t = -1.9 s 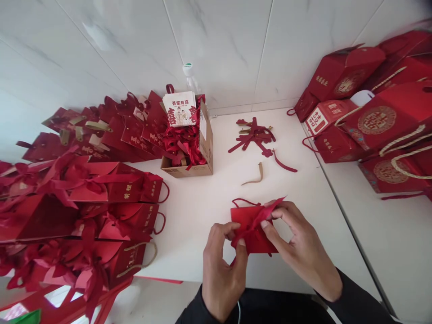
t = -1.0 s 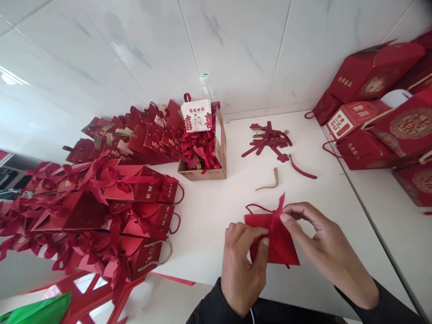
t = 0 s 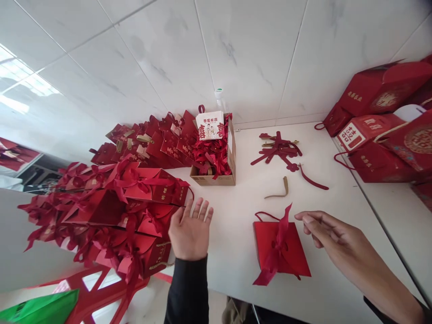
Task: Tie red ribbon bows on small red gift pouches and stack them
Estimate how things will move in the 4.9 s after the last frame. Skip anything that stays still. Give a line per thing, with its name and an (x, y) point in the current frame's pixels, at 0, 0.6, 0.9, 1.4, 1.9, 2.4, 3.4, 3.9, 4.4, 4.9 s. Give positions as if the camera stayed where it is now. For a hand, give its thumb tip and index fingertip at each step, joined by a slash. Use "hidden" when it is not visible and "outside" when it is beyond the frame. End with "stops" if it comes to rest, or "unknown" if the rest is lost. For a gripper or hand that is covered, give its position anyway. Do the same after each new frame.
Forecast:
left hand: (189, 207)/(197, 197) (121, 208)/(151, 234) (171, 232)/(200, 267) (224, 242)/(246, 288) (191, 221)/(207, 257) (225, 232)/(249, 285) (236, 231)/(250, 266) (239, 241)/(251, 259) (265, 266)/(265, 257) (267, 273)/(266, 279)
right hand: (303, 219)/(297, 223) (303, 226)/(296, 228) (306, 230)/(299, 232) (305, 236)/(297, 235) (304, 238)/(296, 237) unknown

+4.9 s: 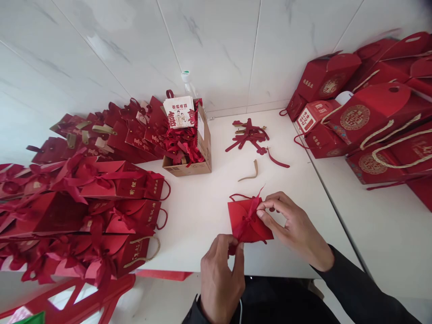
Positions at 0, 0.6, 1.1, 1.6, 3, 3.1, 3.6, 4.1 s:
red satin ribbon: (247, 221) (247, 222) (247, 223) (252, 216) (255, 213) (255, 214) (254, 215) (248, 224)
left hand: (238, 245)/(237, 251) (238, 239)/(237, 238) (167, 221)/(178, 207) (244, 233)/(248, 226) (246, 231)/(250, 222) (246, 232)/(251, 224) (242, 230)/(242, 217) (200, 193)/(189, 184)

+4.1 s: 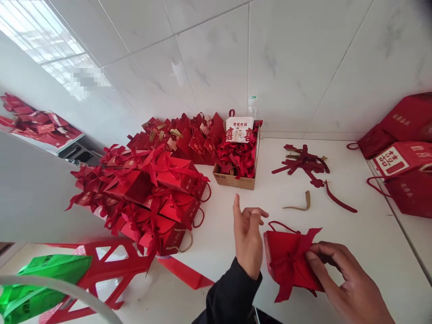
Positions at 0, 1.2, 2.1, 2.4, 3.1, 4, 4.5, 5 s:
red gift pouch with red cord handles: (292, 260) (303, 264) (295, 260) (291, 254) (295, 259) (296, 260) (294, 256) (294, 256)
left hand: (250, 205)/(236, 193) (273, 229)/(270, 209) (281, 281)/(285, 268) (271, 280)/(274, 283) (276, 277)/(276, 290) (267, 255)/(268, 272) (283, 261)/(282, 247) (282, 256)/(291, 253)
right hand: (311, 252)/(309, 253) (309, 252)/(309, 250) (309, 253)/(309, 251) (311, 250)/(308, 252) (315, 252)/(312, 256) (317, 251)/(314, 256) (306, 239)/(301, 230) (303, 231)/(301, 235)

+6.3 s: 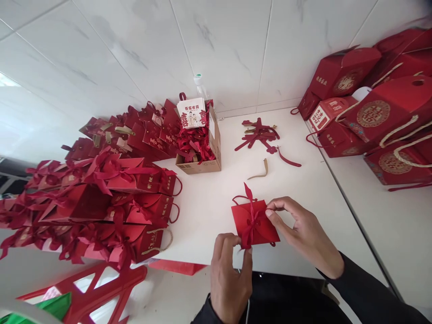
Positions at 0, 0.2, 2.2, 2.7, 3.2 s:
red gift pouch with gold cord handles: (381, 112) (381, 112) (381, 112) (381, 112) (386, 99)
curved dark red strip: (288, 160) (288, 160) (288, 160) (282, 154) (293, 138)
right hand: (268, 210)/(268, 214) (267, 209)/(267, 214) (271, 194)/(264, 200) (284, 156)/(286, 150) (378, 100)/(418, 75)

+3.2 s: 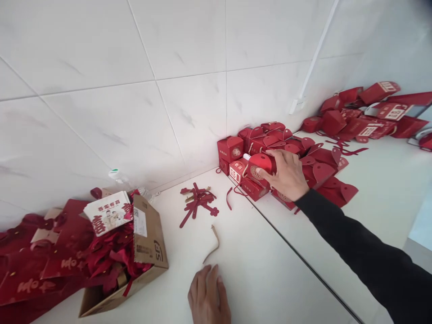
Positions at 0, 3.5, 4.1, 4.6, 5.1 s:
red gift pouch with gold cord handles: (262, 166) (226, 309) (229, 307) outside outside
red satin ribbon: hidden outside (275, 321) outside outside
left hand: (211, 277)/(215, 264) outside outside/(213, 304) outside/(242, 308) outside/(241, 309)
right hand: (259, 170)/(265, 155) outside outside unknown

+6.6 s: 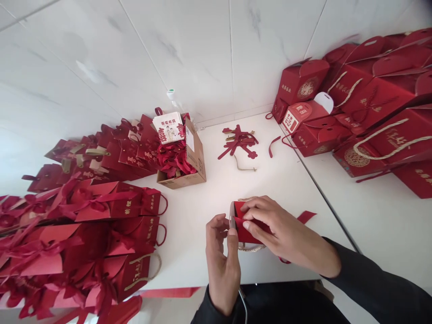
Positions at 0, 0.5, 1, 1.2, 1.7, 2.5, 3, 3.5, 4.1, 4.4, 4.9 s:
red gift pouch with gold cord handles: (250, 222) (249, 223) (255, 221) (258, 221) (258, 221) (270, 229) (271, 230) (270, 222) (266, 219) stops
red satin ribbon: (283, 236) (280, 236) (231, 221) (222, 226) (243, 217) (256, 214) (257, 218) (260, 222) (259, 217) stops
left hand: (229, 226)/(226, 218) (230, 225)/(229, 217) (195, 219)/(195, 224) (169, 225)/(164, 231) (234, 224)/(238, 217) (265, 217)/(270, 224) (257, 206)/(271, 214) (252, 222)/(266, 214) (252, 219)/(257, 217) (246, 218)/(249, 222) (237, 218)/(246, 223)
right hand: (244, 221)/(240, 226) (238, 218)/(240, 229) (254, 221)/(245, 201) (262, 225)/(258, 196) (280, 219)/(280, 223) (264, 208)/(249, 197) (273, 210)/(279, 220) (271, 209)/(256, 211) (267, 205)/(269, 214) (270, 199)/(267, 204) (272, 210)/(275, 215)

